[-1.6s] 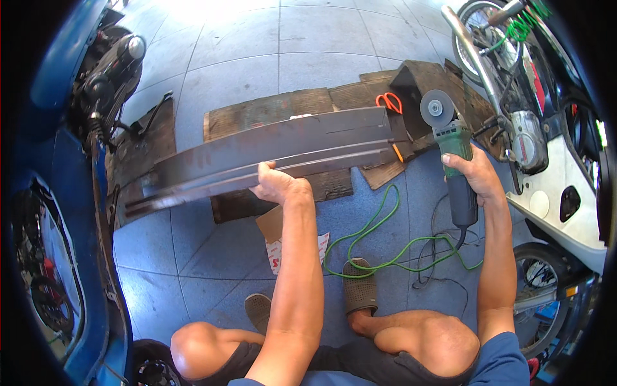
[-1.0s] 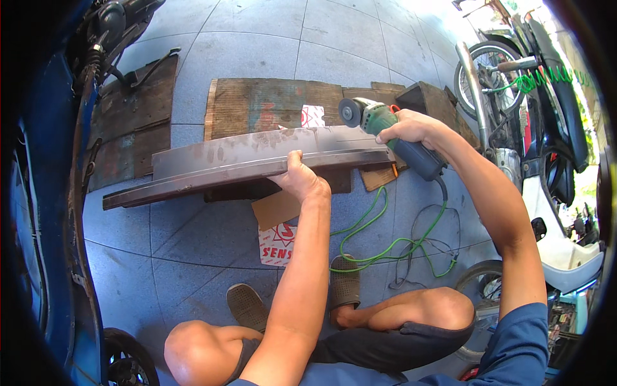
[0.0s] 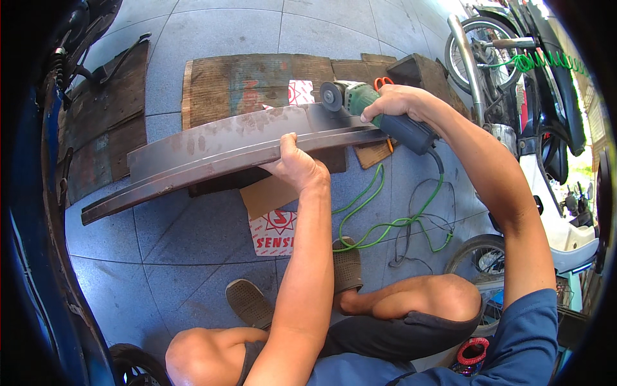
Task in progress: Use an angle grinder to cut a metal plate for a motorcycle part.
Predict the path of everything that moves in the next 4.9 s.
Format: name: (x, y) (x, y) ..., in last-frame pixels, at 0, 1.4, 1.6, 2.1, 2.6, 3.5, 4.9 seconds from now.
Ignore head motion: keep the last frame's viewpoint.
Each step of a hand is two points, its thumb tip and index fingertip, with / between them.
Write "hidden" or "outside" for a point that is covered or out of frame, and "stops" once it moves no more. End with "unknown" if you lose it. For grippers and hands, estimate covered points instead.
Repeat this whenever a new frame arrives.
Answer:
green and black angle grinder: (380, 115) (392, 120) (391, 120) (392, 122) (385, 118) (393, 122) (396, 133)
right hand: (367, 121)/(380, 120) (366, 123)/(381, 122) (365, 124)/(380, 123) (366, 129)/(380, 126) (368, 123)/(383, 122) (366, 121)/(369, 118) (369, 132)/(385, 132)

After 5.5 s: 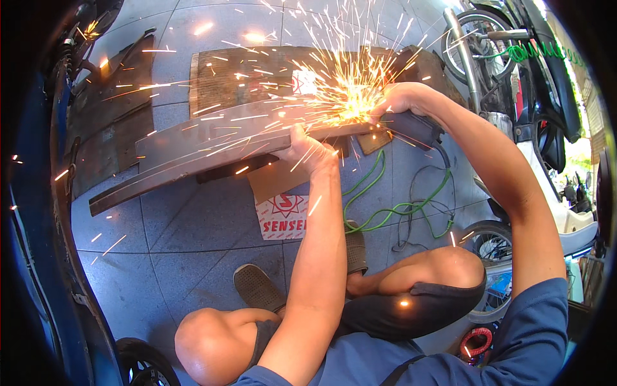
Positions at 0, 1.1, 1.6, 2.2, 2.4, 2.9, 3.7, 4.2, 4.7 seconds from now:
green and black angle grinder: (395, 119) (424, 103) (464, 139) (456, 150) (455, 156) (454, 149) (452, 173) (418, 171) (414, 165)
long folded steel body part: (243, 135) (262, 164) (258, 137) (244, 167) (249, 163) stops
left hand: (300, 123)/(266, 121) (298, 162)/(292, 159) (264, 160)/(260, 153) (248, 184)/(239, 180) (259, 181)/(247, 181) (397, 197)/(401, 159) (373, 182)/(370, 171) (286, 80)/(274, 76) (298, 86)/(290, 70)
right hand: (373, 123)/(384, 121) (404, 102)/(407, 105) (447, 126)/(438, 129) (440, 135)/(425, 140) (436, 139)/(419, 143) (433, 119)/(411, 124) (439, 169)/(422, 168) (410, 169)/(399, 171) (406, 167)/(400, 167)

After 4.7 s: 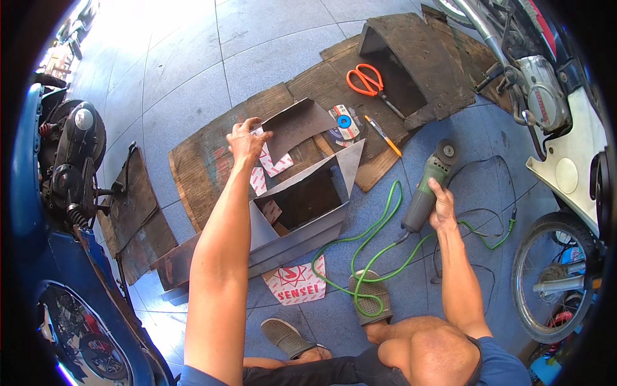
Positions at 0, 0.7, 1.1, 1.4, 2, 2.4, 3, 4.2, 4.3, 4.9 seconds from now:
small bent steel plate: (297, 125) (288, 123) (285, 122) (288, 137) (177, 128) (51, 271) hidden outside outside outside
left hand: (269, 136)/(256, 122) (260, 124)/(254, 120) (260, 124)/(256, 122) (243, 142)/(242, 131) (172, 134)/(161, 126) (85, 267)/(81, 257) unknown
right hand: (430, 179)/(426, 178) (428, 180)/(426, 183) (431, 188)/(434, 192) (425, 194)/(424, 196) (420, 120)/(418, 96) outside unknown

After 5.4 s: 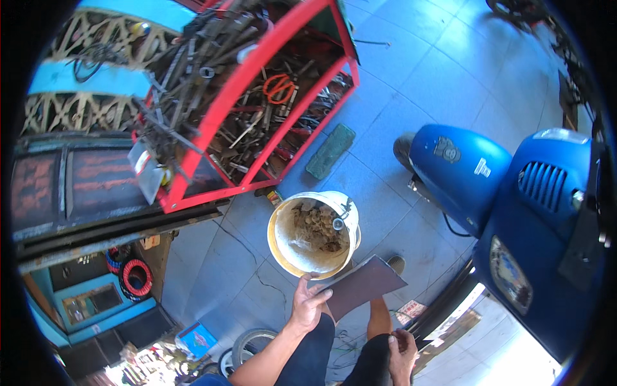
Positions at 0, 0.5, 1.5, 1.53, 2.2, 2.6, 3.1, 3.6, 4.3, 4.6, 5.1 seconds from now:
small bent steel plate: (362, 286) (378, 302) (378, 323) (378, 322) (352, 88) outside outside outside hidden hidden hidden
left hand: (329, 294)/(318, 275) (332, 313)/(314, 287) (321, 333)/(304, 298) (317, 333)/(299, 296) (261, 100)/(253, 76) outside outside outside unknown
right hand: (392, 339)/(398, 331) (409, 360)/(417, 349) (431, 383)/(441, 369) (435, 381)/(445, 367) (555, 240)/(539, 231) unknown

